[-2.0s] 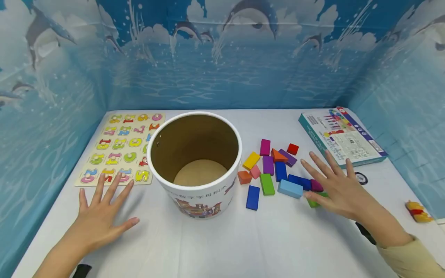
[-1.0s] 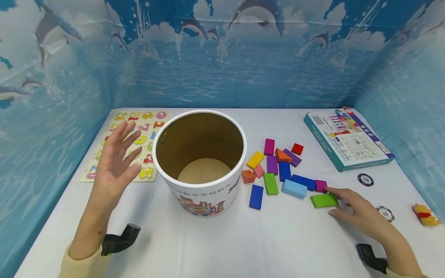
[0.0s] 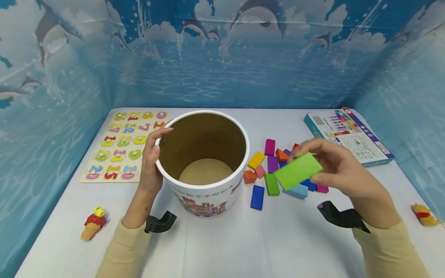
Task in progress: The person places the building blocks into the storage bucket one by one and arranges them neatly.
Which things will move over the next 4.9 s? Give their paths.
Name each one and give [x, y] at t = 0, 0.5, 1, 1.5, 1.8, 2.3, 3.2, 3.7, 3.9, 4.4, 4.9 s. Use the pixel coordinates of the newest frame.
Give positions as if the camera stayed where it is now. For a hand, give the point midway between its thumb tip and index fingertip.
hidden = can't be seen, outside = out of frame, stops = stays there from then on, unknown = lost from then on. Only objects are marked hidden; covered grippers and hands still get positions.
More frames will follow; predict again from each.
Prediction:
green rectangular block: [298, 171] [196, 149] [204, 161] [214, 175] stops
light blue block: [298, 192] [298, 192] [298, 192] [298, 192] [298, 192] [296, 194] [231, 136] [196, 169] [201, 175] [209, 178] [209, 178]
right hand: [306, 165] [206, 143] [203, 172] [283, 139] [307, 175] [304, 196] [240, 123] [199, 160] [204, 171] [232, 129] [270, 179]

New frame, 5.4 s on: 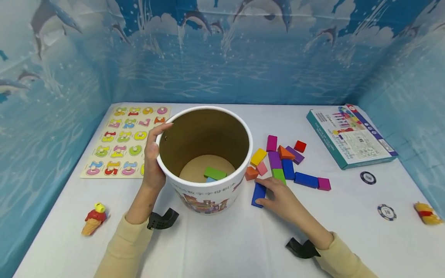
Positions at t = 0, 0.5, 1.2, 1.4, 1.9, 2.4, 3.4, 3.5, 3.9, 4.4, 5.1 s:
dark blue rectangular block: [259, 195] [261, 197] [195, 146] [197, 168] hidden hidden hidden hidden hidden hidden hidden
green rectangular block: [279, 175] [279, 175] [279, 175] [279, 175] [279, 175] [279, 175] [276, 183] [275, 183] [294, 142] [201, 128] hidden
right hand: [261, 192] [263, 187] [199, 131] [199, 155] [197, 153] [293, 156] [278, 183] [277, 183] [287, 145] [208, 126] [209, 176]

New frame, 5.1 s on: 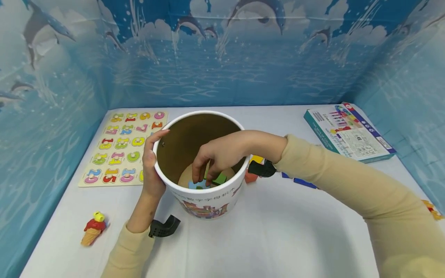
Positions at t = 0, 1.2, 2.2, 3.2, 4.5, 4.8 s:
dark blue rectangular block: [305, 183] [303, 180] [269, 131] [195, 179] [188, 185] [188, 185]
magenta square block: [318, 185] [318, 185] [318, 185] [318, 185] [311, 187] [305, 187]
right hand: [207, 182] [306, 180] [281, 125] [203, 178] [310, 187] [308, 185]

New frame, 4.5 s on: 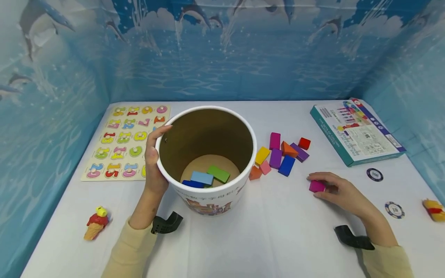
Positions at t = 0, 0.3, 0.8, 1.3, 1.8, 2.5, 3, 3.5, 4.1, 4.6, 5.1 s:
magenta square block: [317, 186] [310, 186] [267, 133] [188, 148] [195, 173] hidden hidden hidden hidden hidden hidden
orange triangular block: [255, 173] [255, 173] [255, 173] [255, 173] [255, 173] [255, 173] [252, 184] [254, 174] [270, 134] [208, 122] [194, 156]
right hand: [316, 186] [313, 183] [274, 132] [193, 147] [200, 163] [271, 152] [254, 183] [257, 173] [283, 126] [216, 113] [197, 155]

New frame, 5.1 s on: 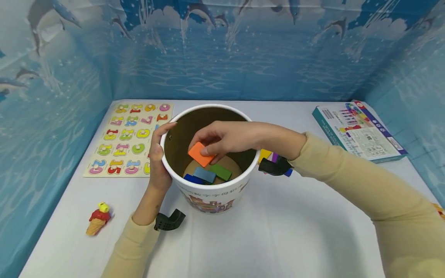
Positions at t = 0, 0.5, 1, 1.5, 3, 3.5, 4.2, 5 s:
orange triangular block: [202, 154] [199, 180] stops
pink triangular block: [266, 167] [266, 167] [266, 167] hidden [267, 185] [271, 176] [225, 122] [202, 152]
right hand: [202, 153] [202, 154] [275, 128] [263, 164] [268, 181] [275, 167] [227, 111] [205, 166]

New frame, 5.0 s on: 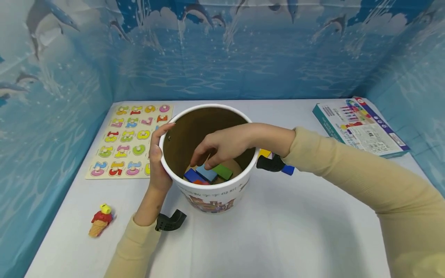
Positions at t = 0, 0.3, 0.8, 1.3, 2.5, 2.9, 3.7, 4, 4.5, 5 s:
pink triangular block: [201, 153] [195, 162] stops
dark blue rectangular block: [288, 170] [288, 170] [288, 170] [288, 170] [284, 114] [201, 145] [194, 174] stops
right hand: [205, 166] [197, 142] [287, 131] [303, 158] [292, 109] [202, 142] [209, 168] [240, 124] [302, 140] [292, 146]

